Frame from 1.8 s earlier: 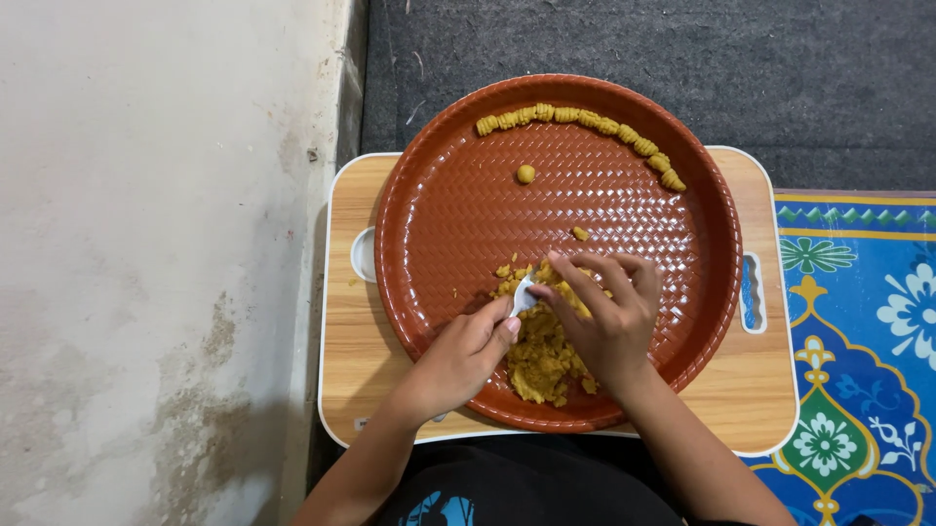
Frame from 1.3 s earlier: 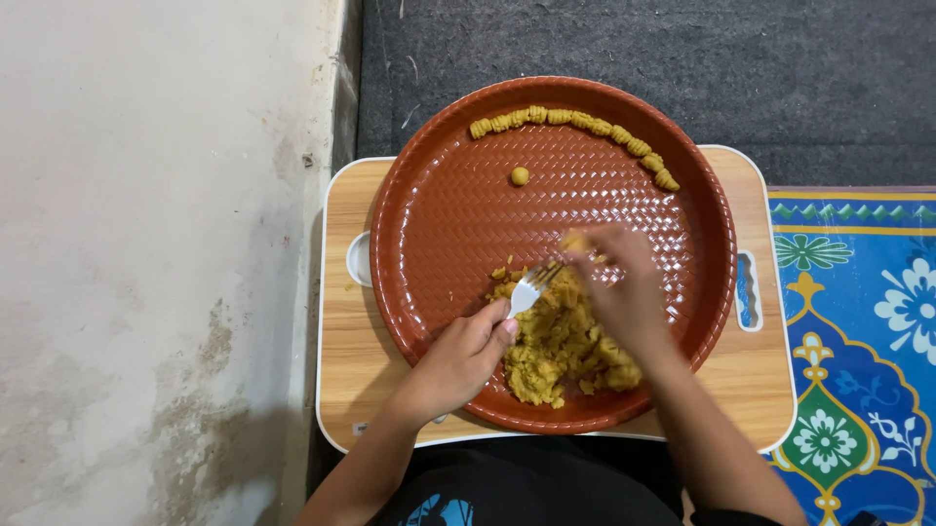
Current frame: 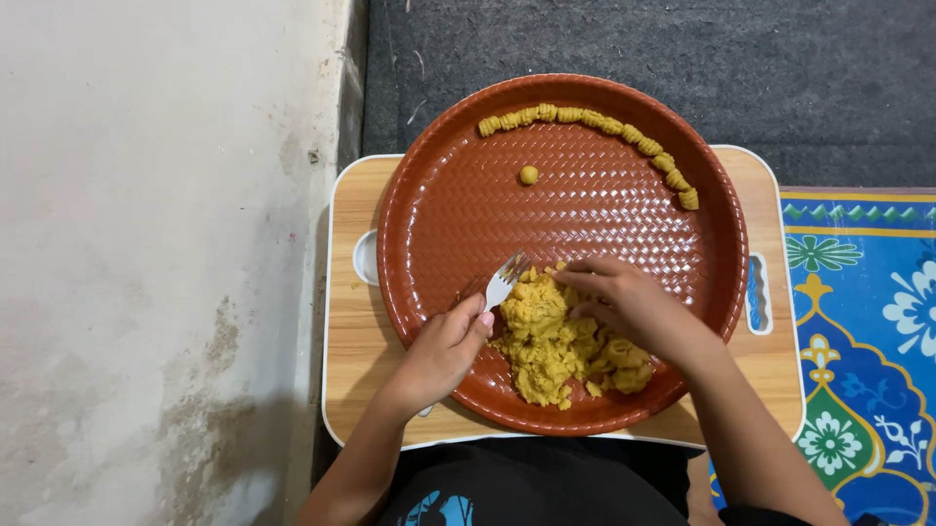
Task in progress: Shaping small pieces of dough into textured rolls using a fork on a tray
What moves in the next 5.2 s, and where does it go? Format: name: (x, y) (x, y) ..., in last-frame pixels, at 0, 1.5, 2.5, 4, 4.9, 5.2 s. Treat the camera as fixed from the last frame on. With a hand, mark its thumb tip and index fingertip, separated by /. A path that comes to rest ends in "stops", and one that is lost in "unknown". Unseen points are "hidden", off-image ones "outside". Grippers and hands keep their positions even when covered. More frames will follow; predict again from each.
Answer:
metal fork: (499, 289) (507, 300) (515, 305) stops
small yellow dough piece: (528, 175) (521, 286) (536, 289) (545, 284) stops
left hand: (491, 313)/(490, 323) (502, 320)/(509, 335) (509, 326)/(511, 337) (512, 329)/(521, 333) (507, 335)/(515, 345) (509, 333)/(515, 342)
right hand: (573, 311)/(556, 281) (523, 302)/(520, 280) (531, 312)/(518, 285) (537, 288)/(528, 280) (548, 297)/(532, 281) (550, 285)/(536, 275)

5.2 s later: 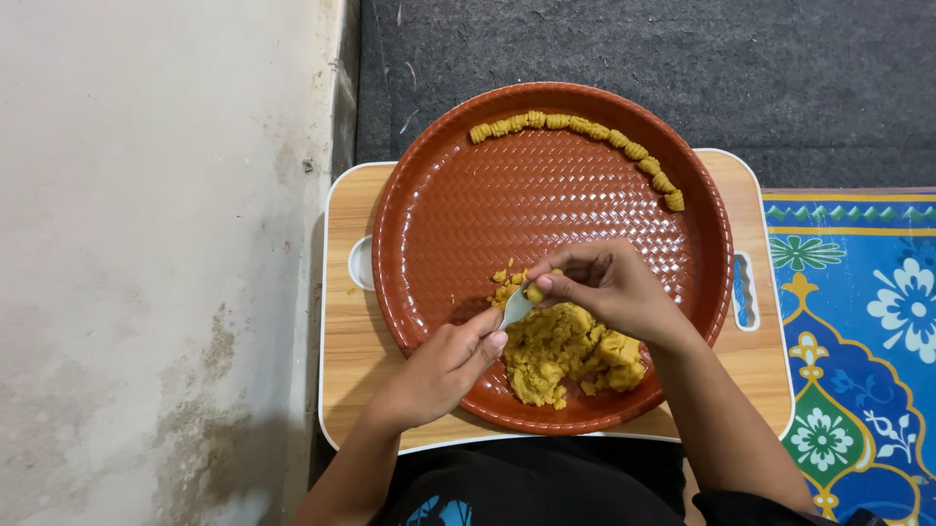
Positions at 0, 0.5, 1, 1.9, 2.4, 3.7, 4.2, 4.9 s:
metal fork: (516, 305) (517, 307) (515, 304) (512, 306) (513, 304) (512, 295) (511, 294) (501, 294)
small yellow dough piece: (538, 288) (545, 283) (542, 280) (535, 281) (533, 283) (534, 277) (534, 271) (530, 263)
left hand: (504, 333)/(510, 342) (506, 334)/(515, 348) (508, 331)/(519, 339) (497, 331)/(516, 339) (504, 329)/(508, 348) (500, 322)/(501, 334) (497, 322)/(505, 330) (499, 319)/(513, 321)
right hand: (543, 285)/(530, 276) (538, 301)/(521, 262) (530, 291)/(525, 262) (546, 271)/(538, 217) (545, 269)/(532, 257) (544, 266)/(531, 258) (543, 268)/(533, 250) (515, 289)/(522, 271)

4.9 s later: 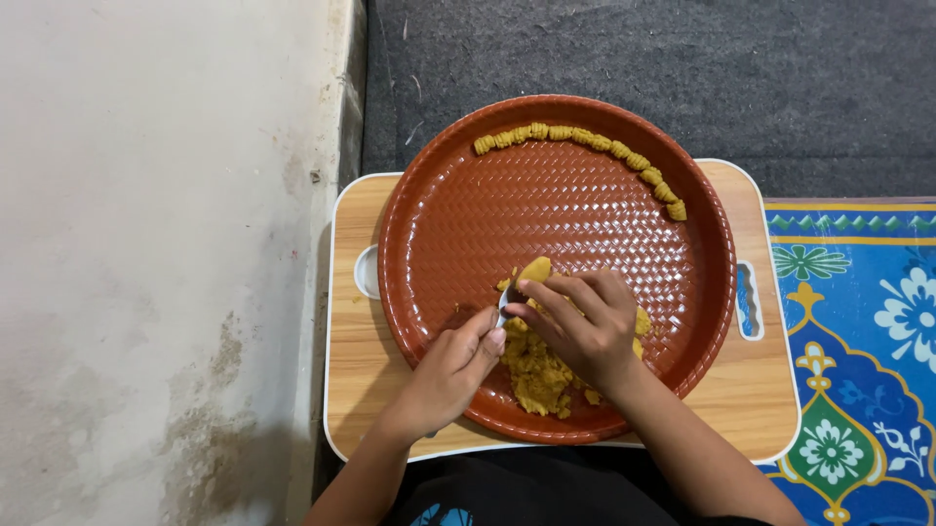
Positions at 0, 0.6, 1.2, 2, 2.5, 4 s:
left hand: (503, 327)/(517, 330) (502, 327)/(509, 339) (488, 330)/(494, 351) (493, 332)/(497, 355) (498, 335)/(501, 355) (499, 330)/(503, 350)
right hand: (519, 298)/(526, 280) (528, 287)/(532, 271) (527, 338)/(511, 281) (534, 322)/(533, 278) (524, 291)/(535, 274) (513, 297)/(525, 273)

